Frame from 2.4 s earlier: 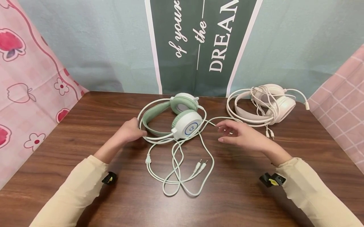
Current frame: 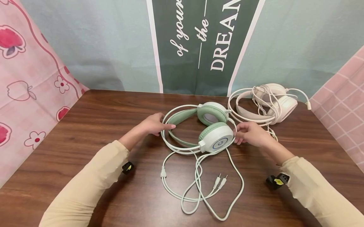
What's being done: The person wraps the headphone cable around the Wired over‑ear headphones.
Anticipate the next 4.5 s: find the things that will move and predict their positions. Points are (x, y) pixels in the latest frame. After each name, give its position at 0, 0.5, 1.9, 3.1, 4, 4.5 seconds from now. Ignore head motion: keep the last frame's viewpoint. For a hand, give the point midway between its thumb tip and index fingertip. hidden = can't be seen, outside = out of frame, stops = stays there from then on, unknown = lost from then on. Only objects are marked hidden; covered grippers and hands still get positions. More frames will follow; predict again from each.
green and white wired headphones: (201, 128) (202, 128) (204, 128) (204, 134) (205, 135) (203, 137)
left hand: (173, 124) (173, 123) (178, 122) (175, 128) (172, 130) (170, 134)
right hand: (239, 136) (240, 140) (242, 143) (244, 146) stops

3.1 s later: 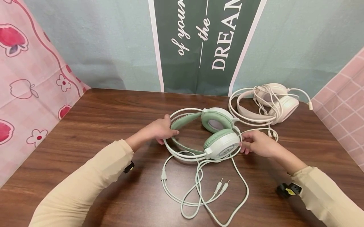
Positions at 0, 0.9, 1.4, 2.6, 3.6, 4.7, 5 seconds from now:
green and white wired headphones: (205, 133) (205, 134) (203, 136) (193, 124) (197, 118) (171, 124) (168, 125)
left hand: (176, 128) (172, 129) (170, 133) (158, 120) (161, 117) (138, 118) (135, 119)
right hand: (244, 146) (245, 147) (246, 148) (242, 150) (217, 155) (265, 143) (276, 141)

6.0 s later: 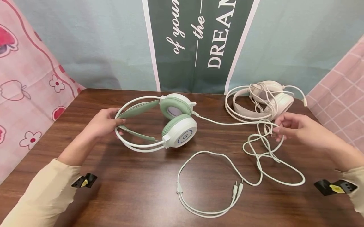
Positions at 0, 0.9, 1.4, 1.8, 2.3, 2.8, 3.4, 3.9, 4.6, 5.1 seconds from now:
green and white wired headphones: (159, 122) (147, 112) (142, 113) (154, 120) (171, 129) (173, 131) (175, 132) (175, 132) (176, 132) (180, 133)
left hand: (127, 118) (109, 109) (107, 110) (120, 117) (138, 123) (142, 126) (144, 125) (145, 124) (145, 125) (151, 124)
right hand: (281, 131) (303, 125) unknown

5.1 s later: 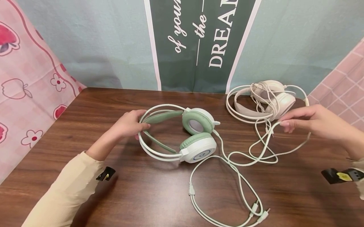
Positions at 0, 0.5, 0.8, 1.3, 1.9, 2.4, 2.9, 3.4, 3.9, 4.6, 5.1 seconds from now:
green and white wired headphones: (181, 132) (188, 135) (194, 138) (203, 146) (205, 149) (197, 144) (196, 145) (200, 147) (198, 131) (179, 109) (168, 100)
left hand: (152, 123) (161, 122) (168, 122) (178, 125) (180, 126) (170, 124) (171, 124) (174, 124) (165, 117) (147, 110) (136, 108)
right hand: (289, 124) (262, 111) (253, 109) (244, 113) (238, 129) (245, 135) (242, 127) (237, 132) (245, 128) (249, 124) (253, 131)

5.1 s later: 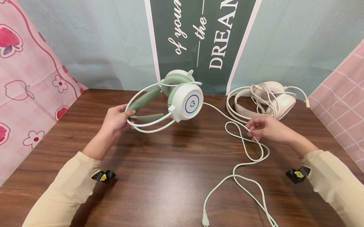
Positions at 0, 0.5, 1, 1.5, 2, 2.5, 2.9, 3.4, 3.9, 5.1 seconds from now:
green and white wired headphones: (168, 102) (162, 97) (168, 98) (176, 100) (179, 100) (182, 102) (184, 111) (190, 118) (194, 124) (190, 130)
left hand: (136, 109) (133, 109) (138, 107) (145, 105) (148, 103) (151, 102) (153, 104) (159, 106) (165, 110) (160, 114)
right hand: (253, 132) (255, 134) (245, 144) (239, 152) (238, 154) (237, 154) (243, 135) (239, 113) (240, 109) (243, 117)

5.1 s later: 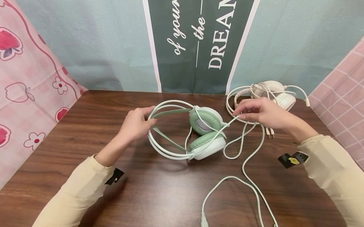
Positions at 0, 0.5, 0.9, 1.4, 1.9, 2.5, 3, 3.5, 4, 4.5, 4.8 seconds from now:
green and white wired headphones: (189, 130) (186, 134) (184, 136) (184, 136) (184, 136) (180, 138) (179, 143) (188, 151) (196, 154) stops
left hand: (160, 114) (156, 121) (154, 122) (154, 123) (154, 123) (150, 122) (150, 125) (160, 127) (169, 128) stops
right hand: (242, 116) (245, 116) (249, 118) (254, 121) (257, 117) (261, 113) (261, 112) (244, 108) (235, 106) (234, 112) (240, 119)

